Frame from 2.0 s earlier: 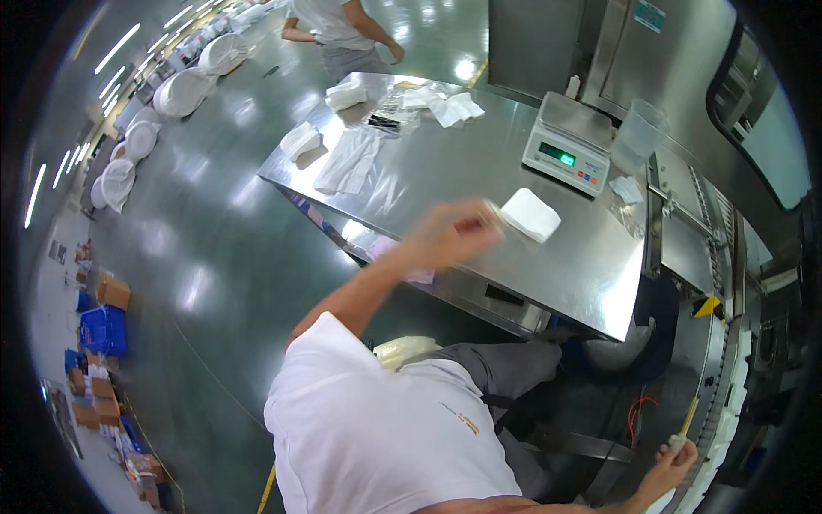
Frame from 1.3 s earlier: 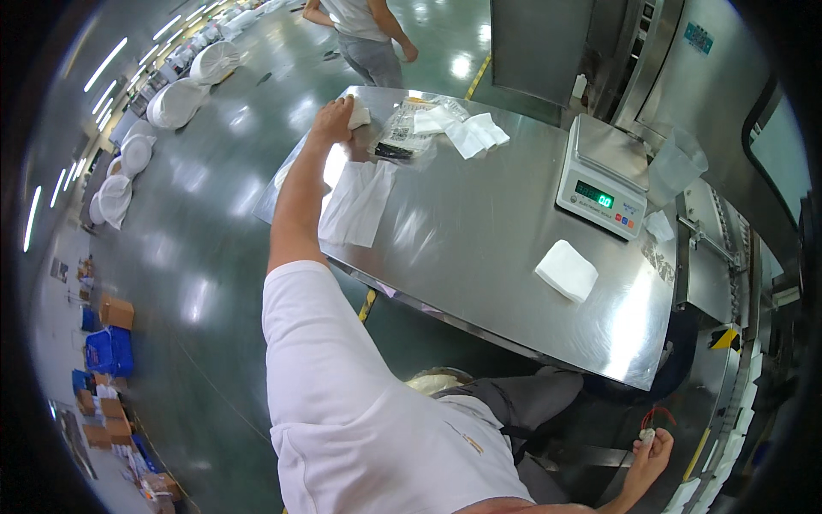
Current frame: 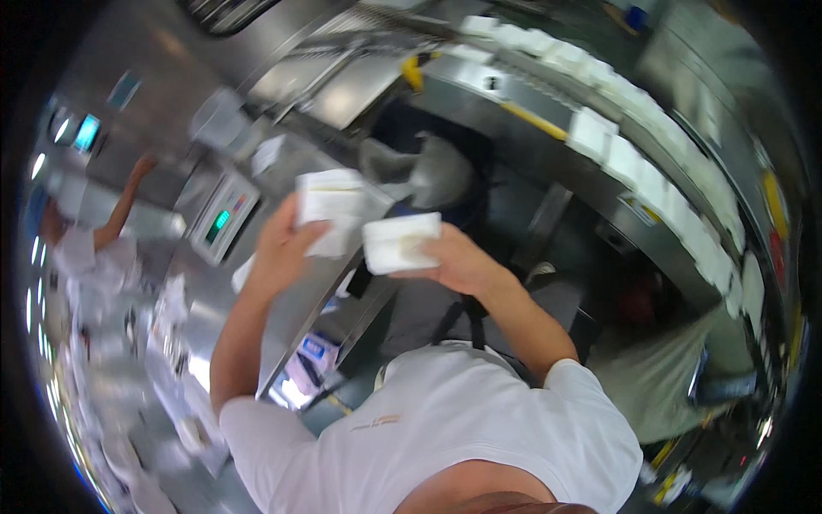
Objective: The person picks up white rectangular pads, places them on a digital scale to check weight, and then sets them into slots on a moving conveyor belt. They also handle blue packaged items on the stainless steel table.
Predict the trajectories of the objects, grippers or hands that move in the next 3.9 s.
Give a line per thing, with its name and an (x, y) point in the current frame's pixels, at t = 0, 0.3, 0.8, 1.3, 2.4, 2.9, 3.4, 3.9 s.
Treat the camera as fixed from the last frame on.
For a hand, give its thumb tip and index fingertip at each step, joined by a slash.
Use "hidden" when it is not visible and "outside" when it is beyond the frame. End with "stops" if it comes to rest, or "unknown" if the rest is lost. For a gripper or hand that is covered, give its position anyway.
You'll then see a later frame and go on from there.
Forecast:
thick stack of white pads: (330, 206) (283, 198) (293, 207) stops
white folded pad: (402, 243) (425, 234) (489, 251) (534, 263) (317, 241) (346, 246) (486, 233) (559, 225)
left hand: (324, 227)/(322, 199) (271, 215)/(259, 190) (459, 296)/(446, 215) (526, 255)/(521, 235) (325, 259)/(295, 238) (348, 265)/(313, 233) (475, 246)/(464, 212) (547, 228)/(544, 199)
right hand: (413, 242)/(391, 230) (428, 243)/(414, 232) (508, 259)/(500, 229) (559, 268)/(568, 239) (337, 245)/(326, 215) (365, 238)/(362, 216) (512, 229)/(509, 210) (576, 238)/(579, 226)

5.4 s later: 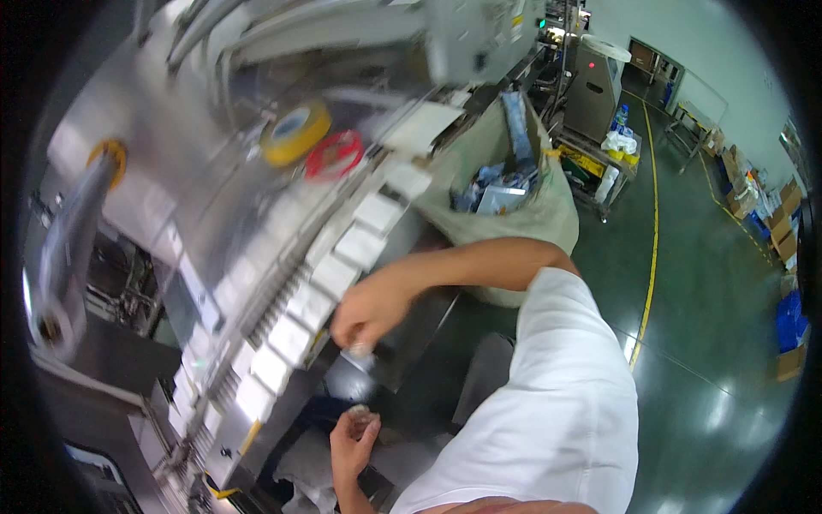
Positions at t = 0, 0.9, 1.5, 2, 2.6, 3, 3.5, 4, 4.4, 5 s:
white folded pad: hidden hidden (543, 197) (518, 358) (411, 390) (408, 361) (535, 227) (544, 190) (569, 189) (575, 155)
left hand: (374, 423)/(364, 412) (551, 325)/(551, 333) (564, 198)/(529, 205) (537, 350)/(509, 360) (433, 389)/(413, 376) (426, 363)/(413, 346) (526, 235)/(520, 235) (542, 190)/(533, 194) (569, 195)/(560, 196) (575, 161)/(562, 160)
right hand: (364, 353)/(358, 344) (490, 62)/(488, 57) (543, 170)/(539, 176) (303, 256)/(298, 257) (298, 257)/(302, 256) (385, 315)/(367, 312) (538, 214)/(530, 214) (522, 131)/(515, 134) (444, 100)/(442, 98) (486, 71)/(477, 71)

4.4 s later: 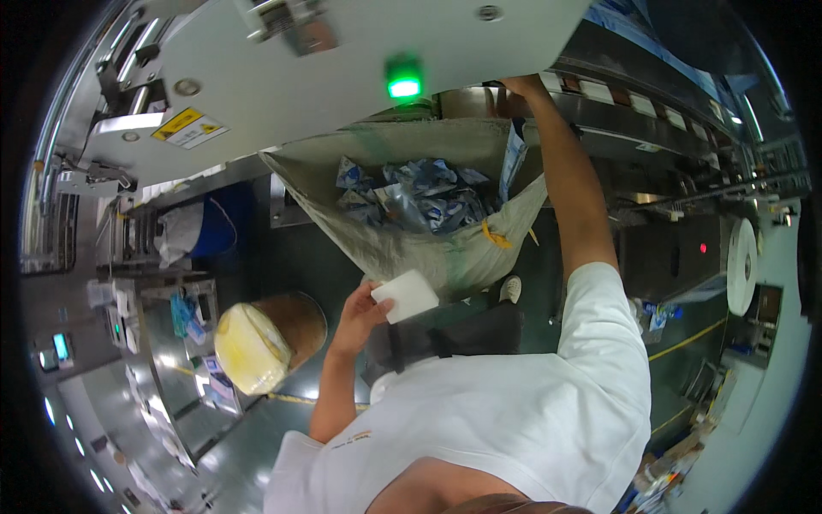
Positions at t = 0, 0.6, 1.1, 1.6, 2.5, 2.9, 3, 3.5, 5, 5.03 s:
white folded pad: (406, 296) (469, 282) (530, 190) (538, 169) hidden hidden hidden hidden hidden hidden
white folded pad: hidden (552, 79) (559, 85) (605, 79) (550, 251) (255, 333) (232, 343) (160, 335) hidden hidden
crumpled white pad: hidden hidden hidden (606, 105) (576, 286) (264, 364) (230, 357) (138, 310) (133, 348) (133, 348)
left hand: (389, 301)/(391, 288) (453, 287)/(449, 268) (515, 195)/(514, 172) (531, 167)/(526, 158) (571, 189)/(566, 181) (259, 336)/(267, 322) (221, 341)/(232, 326) (149, 338)/(156, 315) (149, 361)/(137, 359) (148, 361)/(138, 359)
right hand: (492, 69)/(502, 65) (553, 84)/(553, 74) (558, 71)/(554, 71) (599, 88)/(611, 82) (561, 269)/(559, 253) (275, 347)/(273, 330) (245, 335)/(238, 327) (167, 303)/(145, 269) (144, 343)/(135, 337) (144, 344)/(135, 338)

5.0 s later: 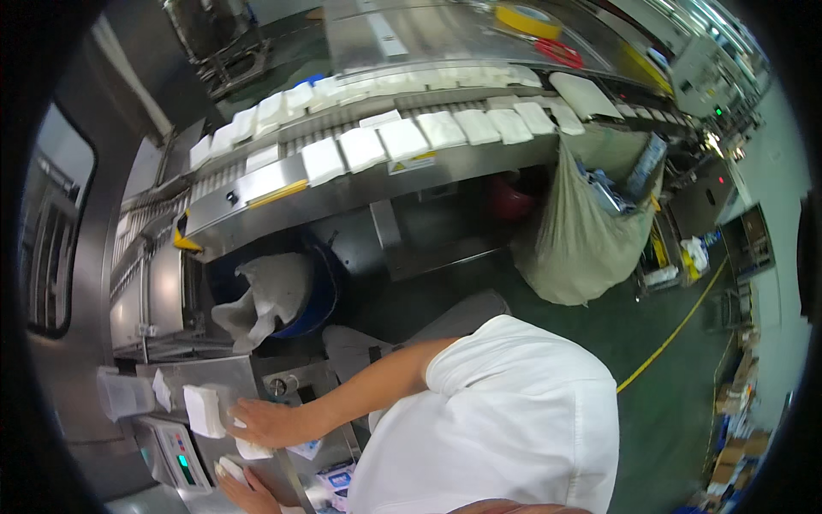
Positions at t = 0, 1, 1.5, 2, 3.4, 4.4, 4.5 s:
white folded pad: (231, 469) (462, 260) (523, 199) (507, 259) (437, 210) hidden hidden
crumpled white pad: (253, 446) hidden hidden (249, 430) stops
white folded pad: hidden hidden hidden hidden hidden (315, 142) (339, 136)
left hand: (248, 465)/(219, 464) (457, 252)/(461, 253) (535, 216)/(522, 191) (521, 292)/(508, 229) (439, 238)/(424, 204) (340, 253)/(329, 237) (341, 261)/(330, 245)
right hand: (256, 435)/(232, 424) (509, 399)/(504, 408) (517, 372)/(518, 378) (514, 262)/(498, 220) (454, 201)/(448, 193) (344, 124)/(365, 127) (340, 127)/(363, 130)

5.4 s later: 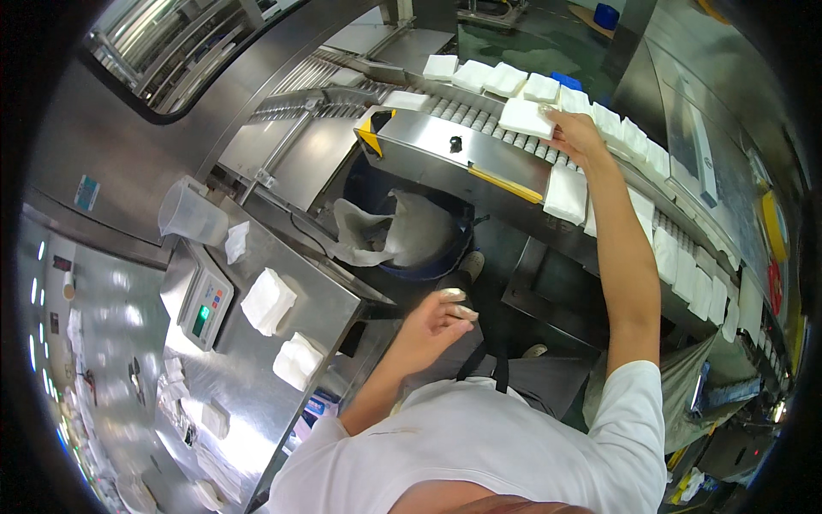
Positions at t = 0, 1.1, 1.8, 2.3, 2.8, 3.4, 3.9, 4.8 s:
thick stack of white pads: (267, 301) (266, 303) (493, 291) (592, 333) (582, 339) (557, 315) (345, 269) (249, 316)
white folded pad: hidden hidden hidden hidden hidden (581, 342) (550, 312) (535, 321)
left hand: (465, 328)/(463, 298) (274, 306)/(271, 267) (488, 304)/(494, 275) (566, 371)/(608, 324) (560, 376)/(591, 302) (547, 346)/(562, 294) (329, 250)/(359, 237) (432, 350)/(396, 289)
right hand: (546, 109)/(542, 117) (363, 285)/(367, 273) (481, 301)/(453, 283) (617, 356)/(591, 318) (592, 364)/(586, 328) (590, 346)/(570, 327) (566, 315)/(555, 294) (555, 326)/(555, 302)

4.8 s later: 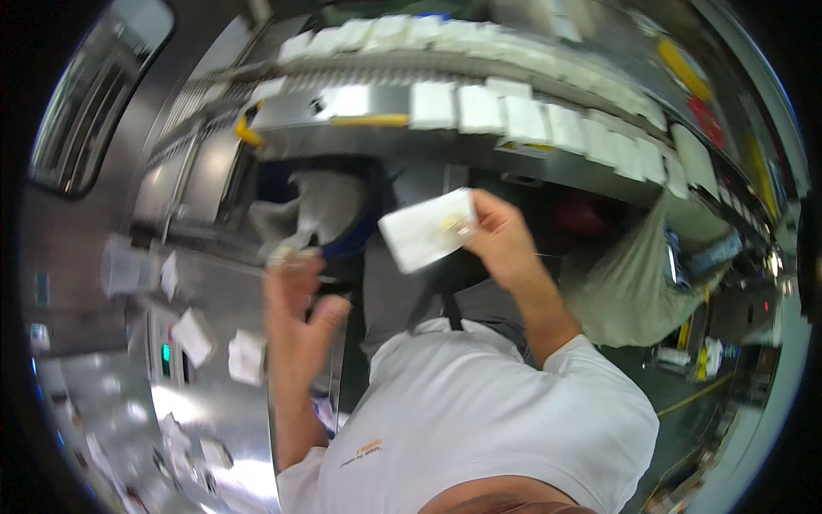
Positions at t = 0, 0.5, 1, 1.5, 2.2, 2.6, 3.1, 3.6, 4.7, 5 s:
white folded pad: (429, 230) (490, 224) (497, 109) hidden hidden hidden hidden hidden hidden hidden
white folded pad: hidden hidden hidden hidden (390, 84) (407, 49) (404, 173) (387, 211) (434, 130) (492, 66)
white folded pad: hidden hidden hidden hidden (264, 91) (264, 91) (264, 91) (527, 85) hidden hidden
left hand: (336, 295)/(288, 254) (480, 230)/(459, 189) (446, 122)/(409, 97) (374, 228)/(355, 206) (400, 265)/(383, 244) (354, 202)/(345, 180) (386, 177)/(376, 163) (369, 218)/(357, 197) (420, 133)/(395, 108) (425, 184)/(402, 154)
right hand: (451, 227)/(442, 204) (509, 231)/(505, 217) (528, 112)/(519, 107) (574, 87)/(579, 87) (398, 79)/(417, 82) (416, 40)/(427, 44) (501, 79)/(514, 87) (538, 73)/(538, 75) (457, 128)/(450, 122) (510, 64)/(508, 71)

